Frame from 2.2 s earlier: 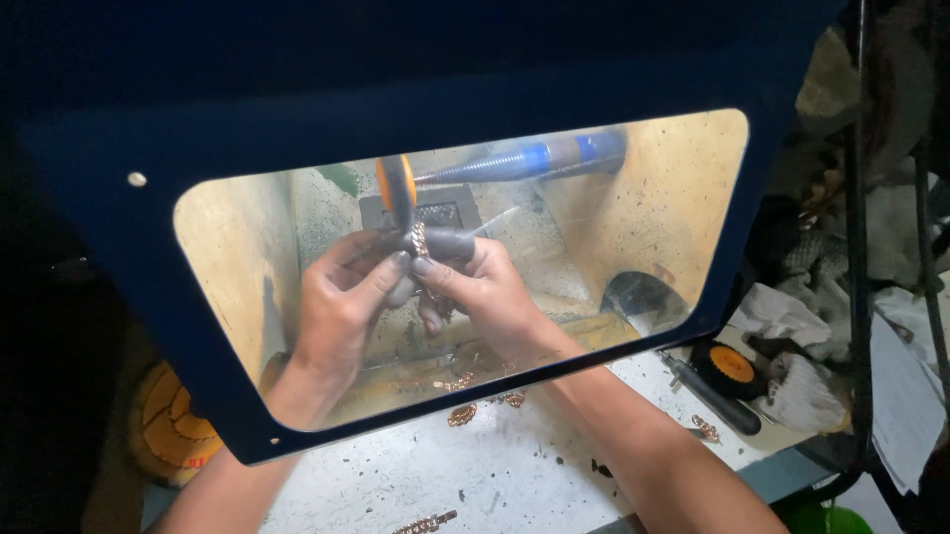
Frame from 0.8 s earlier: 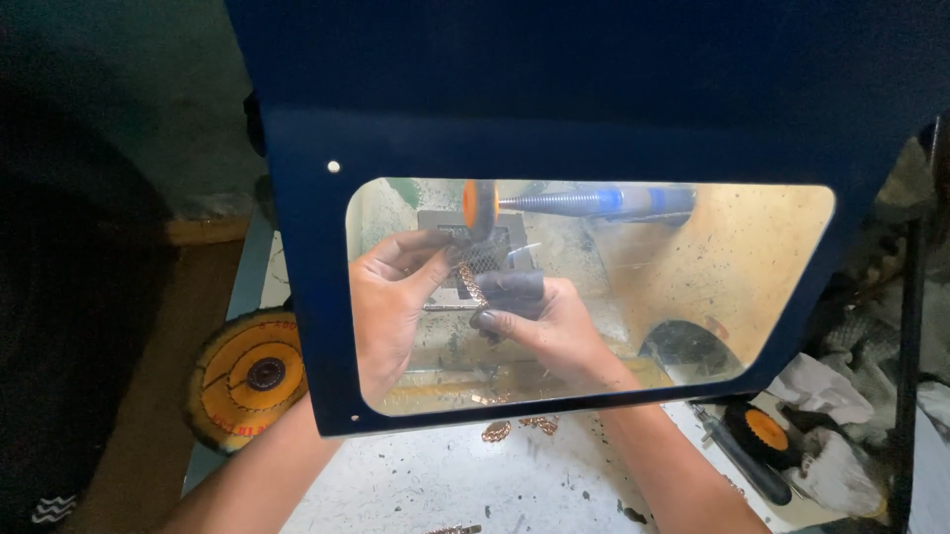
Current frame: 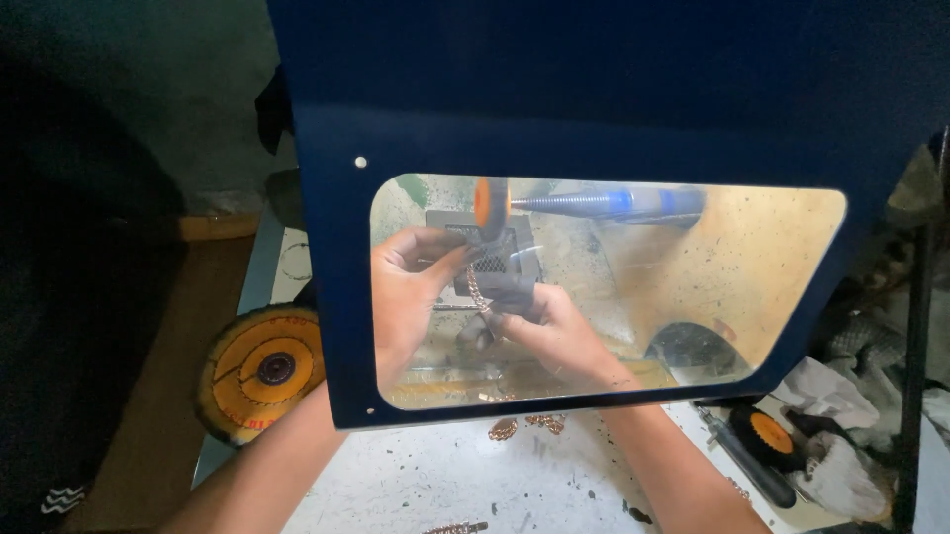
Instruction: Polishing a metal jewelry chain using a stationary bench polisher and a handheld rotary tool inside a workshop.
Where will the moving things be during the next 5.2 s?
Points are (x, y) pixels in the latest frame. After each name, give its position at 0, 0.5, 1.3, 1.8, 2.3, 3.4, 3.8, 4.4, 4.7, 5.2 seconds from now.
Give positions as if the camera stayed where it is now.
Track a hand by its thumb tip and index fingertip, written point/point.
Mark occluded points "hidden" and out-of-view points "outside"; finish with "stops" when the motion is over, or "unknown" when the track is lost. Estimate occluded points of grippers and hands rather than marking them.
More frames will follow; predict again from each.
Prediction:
gold link chain bracelet: (478, 292) (464, 284) (457, 275) (466, 273) (474, 291) (486, 249) stops
green polishing compound bar: hidden (509, 298) (491, 274) (508, 259) hidden hidden hidden hidden hidden hidden
left hand: (481, 245)/(466, 229) (477, 258)/(470, 239) (459, 255)/(449, 238) (458, 248)/(450, 233) (483, 256)/(467, 242) (465, 238)/(473, 225) (466, 236)/(474, 226) (466, 231)/(471, 224) (468, 235)/(474, 229) (464, 236)/(470, 234)
right hand: (475, 329)/(459, 316) (510, 289)/(510, 273) (490, 254)/(510, 217) (490, 255)/(506, 241) (493, 267)/(467, 274) (477, 244)/(470, 277) (472, 251)/(468, 276) (478, 240)/(466, 275) (480, 243)/(465, 273) (469, 255)/(463, 287)

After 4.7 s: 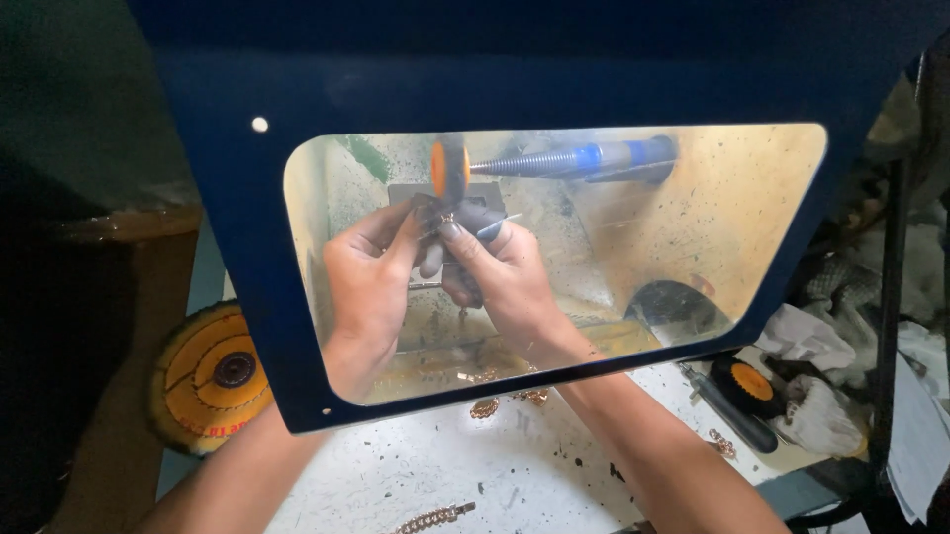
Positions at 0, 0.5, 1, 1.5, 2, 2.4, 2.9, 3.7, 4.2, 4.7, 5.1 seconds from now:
gold link chain bracelet: (447, 221) (444, 224) (444, 250) (444, 239) (445, 218) (446, 223) (444, 218) (445, 221) (445, 227) (444, 244) (454, 222)
left hand: (428, 207)/(434, 199) (424, 208)/(431, 205) (452, 227)/(431, 202) (446, 203)/(434, 191) (453, 201)/(444, 194) (450, 196)/(442, 189) (444, 199)/(439, 193) (442, 191)/(437, 191) (422, 206)/(445, 196) (434, 212)/(437, 195) (411, 201)/(447, 199)
right hand: (440, 214)/(427, 249) (430, 229)/(427, 263) (439, 263)/(440, 283) (435, 252)/(434, 261) (434, 219)/(428, 240) (438, 226)/(433, 238) (438, 216)/(423, 240) (432, 221)/(429, 236) (443, 236)/(424, 235) (446, 260)/(427, 257) (455, 235)/(448, 254)

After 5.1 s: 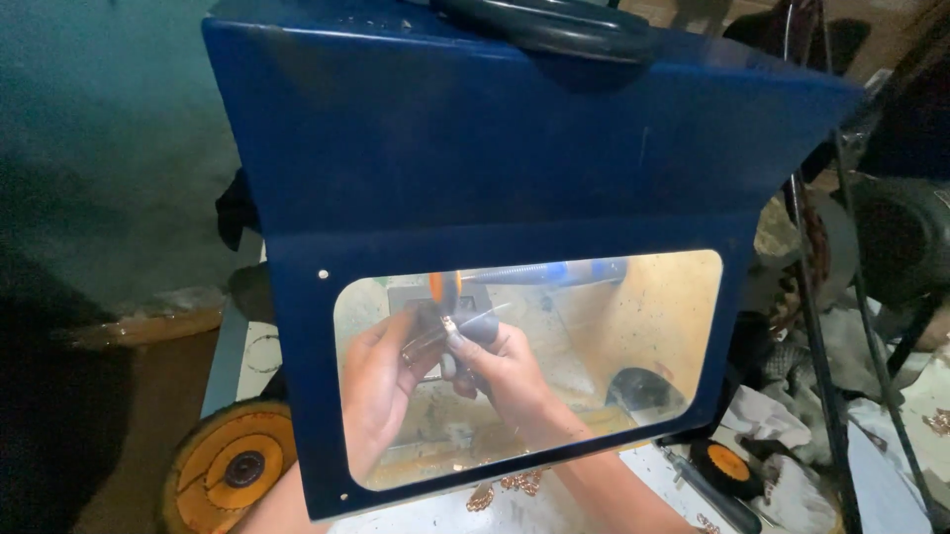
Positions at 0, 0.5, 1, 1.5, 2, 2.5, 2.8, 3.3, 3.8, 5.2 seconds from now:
gold link chain bracelet: (448, 325) (448, 324) (452, 324) (443, 335) (442, 357) (449, 345) (443, 349) (459, 333) (446, 316) (447, 327)
left hand: (412, 309)/(442, 306) (440, 312)/(448, 300) (442, 313)/(438, 305) (426, 314)/(433, 307) (422, 310)/(406, 282) (419, 326)/(404, 296) (422, 318)/(415, 296) (431, 300)/(417, 287) (398, 290)/(389, 291) (409, 301)/(406, 294)
right hand: (449, 336)/(443, 352) (445, 328)/(432, 338) (444, 325)/(450, 351) (438, 349)/(447, 365) (439, 384)/(431, 382) (445, 372)/(454, 340) (452, 361)/(460, 374) (466, 339)/(468, 343) (445, 324)/(456, 337) (478, 330)/(480, 351)

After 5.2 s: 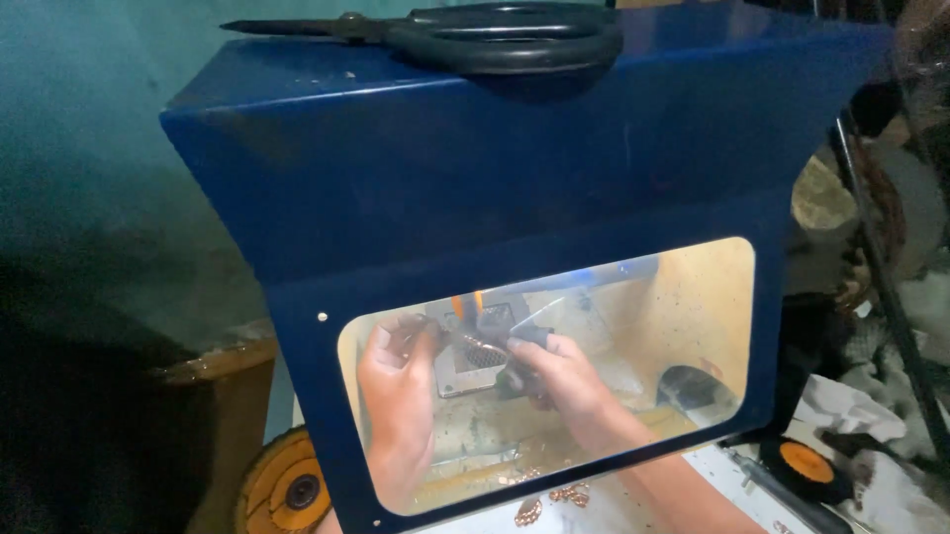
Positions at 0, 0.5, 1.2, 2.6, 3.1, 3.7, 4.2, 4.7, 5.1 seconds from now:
gold link chain bracelet: (478, 343) (477, 359) (476, 338) (499, 363) (483, 367) (452, 354) (443, 359) (455, 354) (470, 357)
green polishing compound bar: (511, 388) (511, 388) (511, 388) (511, 388) (511, 388) (499, 359) (480, 366) (496, 350) hidden
left hand: (435, 322)/(432, 315) (459, 333)/(452, 305) (443, 320)/(439, 293) (507, 374)/(493, 351) (489, 372)/(481, 352) (463, 364)/(450, 334) (460, 356)/(448, 339) stops
right hand: (511, 342)/(516, 362) (493, 383)/(508, 394) (483, 349)/(478, 358) (504, 363)/(494, 343) (518, 361)/(531, 361) (474, 349)/(496, 328) (477, 356)/(500, 295) (483, 357)/(504, 295) (485, 382)/(501, 361)

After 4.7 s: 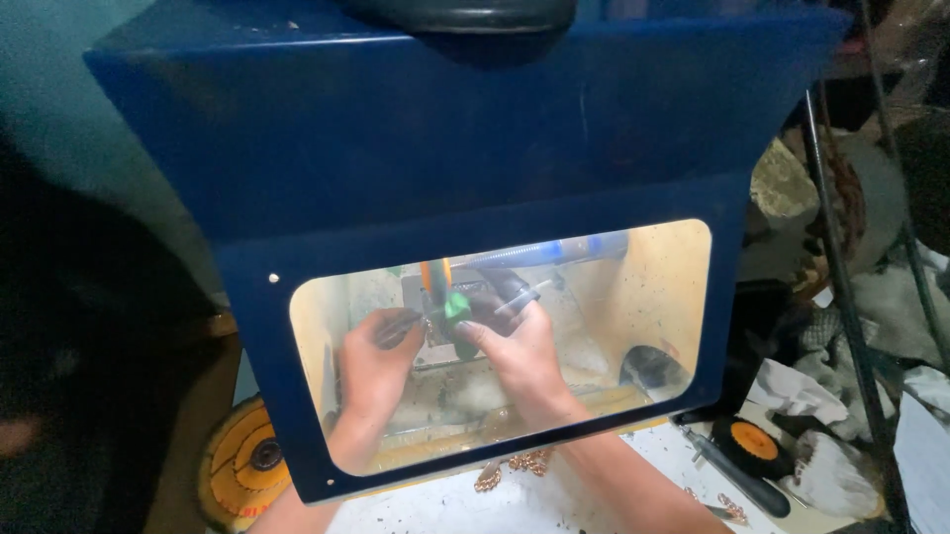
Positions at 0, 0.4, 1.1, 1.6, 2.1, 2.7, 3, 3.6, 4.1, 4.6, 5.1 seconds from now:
gold link chain bracelet: (422, 325) (436, 329) (461, 334) (464, 329) (468, 334) (465, 337) (445, 330) (433, 328) (440, 312) stops
green polishing compound bar: (460, 322) hidden hidden (477, 342) stops
left hand: (426, 323)/(414, 310) (429, 325)/(420, 310) (449, 339)/(438, 317) (448, 338)/(440, 317) (463, 350)/(467, 338) (461, 346)/(459, 325) (439, 324)/(440, 313) (425, 305)/(435, 307) (417, 295)/(437, 291) (425, 303)/(431, 290) (423, 301)/(429, 287)
right hand: (447, 328)/(473, 269) (452, 354)/(470, 335) (487, 334)/(475, 328) (481, 321)/(493, 308) (470, 311)/(501, 314) (482, 298)/(486, 319) (462, 325)/(453, 316) (431, 333)/(417, 328) (440, 308)/(440, 336) (433, 314)/(429, 339) (433, 311)/(418, 325)

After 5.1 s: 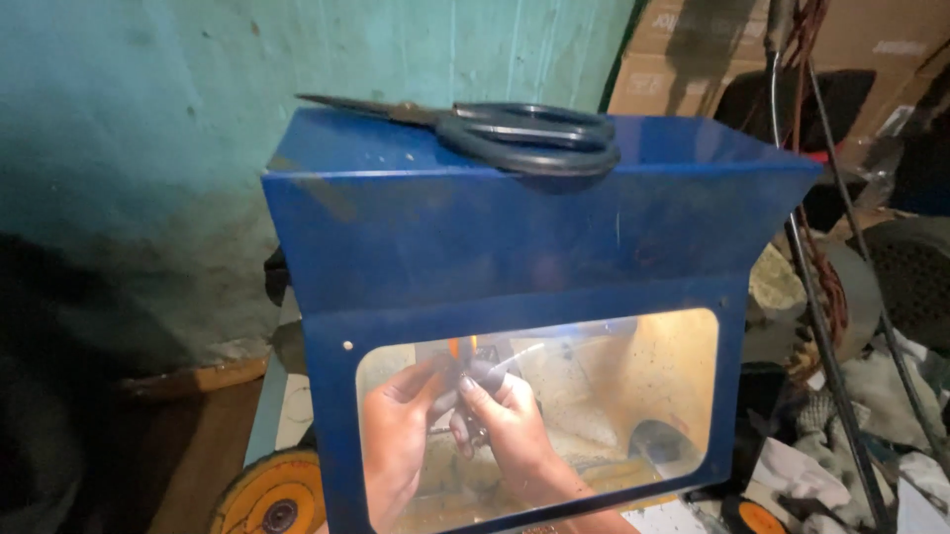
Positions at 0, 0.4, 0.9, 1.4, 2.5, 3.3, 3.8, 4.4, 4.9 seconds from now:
gold link chain bracelet: (463, 378) (464, 386) (467, 385) (465, 382) (464, 382) (470, 390) (470, 394) (466, 382) (467, 403)
right hand: (460, 377)/(443, 390) (459, 391)/(441, 374) (463, 392)/(444, 373) (458, 389)/(441, 370) (459, 389)/(436, 365) (470, 405)/(446, 382) (478, 422)/(441, 379) (459, 388)/(443, 391) (474, 426)/(471, 443)

